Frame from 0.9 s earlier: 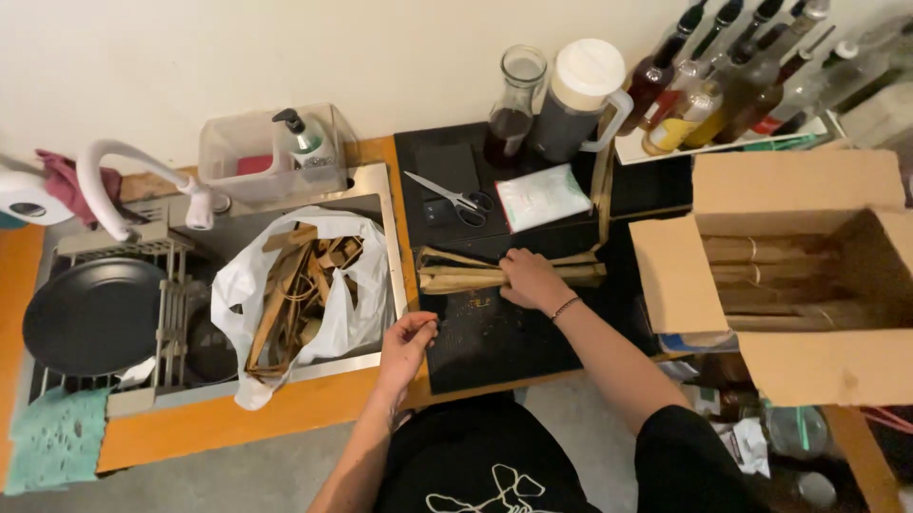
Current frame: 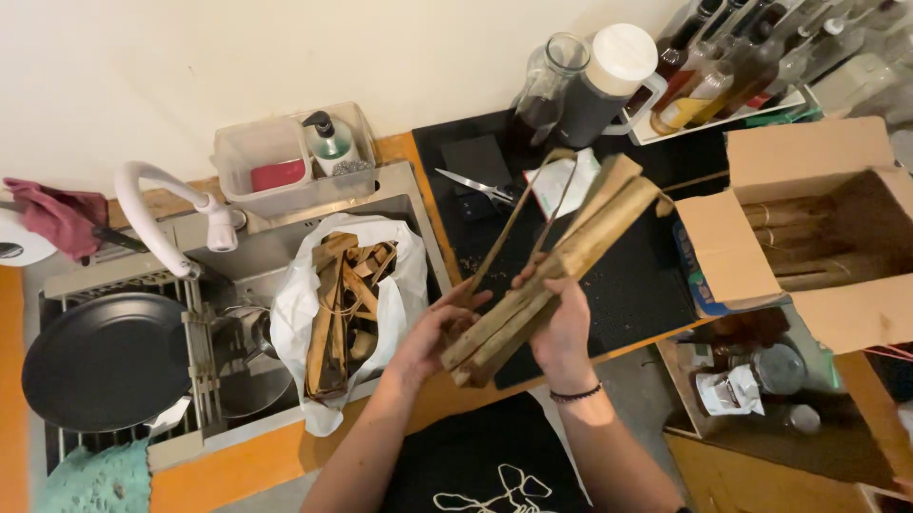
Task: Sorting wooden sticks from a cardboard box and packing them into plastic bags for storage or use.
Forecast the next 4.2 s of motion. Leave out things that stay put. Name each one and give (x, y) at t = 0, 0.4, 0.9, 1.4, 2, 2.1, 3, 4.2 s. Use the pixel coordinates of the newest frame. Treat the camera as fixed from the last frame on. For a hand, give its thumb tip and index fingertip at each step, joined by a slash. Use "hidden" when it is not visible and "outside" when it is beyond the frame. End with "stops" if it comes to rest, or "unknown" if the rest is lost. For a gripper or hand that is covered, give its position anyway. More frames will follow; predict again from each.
bundle of flat wooden strips: (549, 274) (516, 278) (452, 272) (391, 287) (363, 284) (364, 288) (419, 330) (352, 328)
left hand: (461, 309)/(473, 285) (451, 337)/(472, 315) (383, 293)/(368, 264) (409, 273)/(377, 248) (373, 259)/(343, 250) (376, 265)/(341, 251) (410, 333)/(420, 302) (269, 303)/(270, 296)
right hand: (553, 281)/(539, 256) (514, 267)/(494, 261) (458, 286)/(431, 276) (390, 312)/(395, 293) (403, 332)/(412, 320) (404, 329)/(405, 328) (438, 270)/(400, 317) (339, 312)/(327, 280)

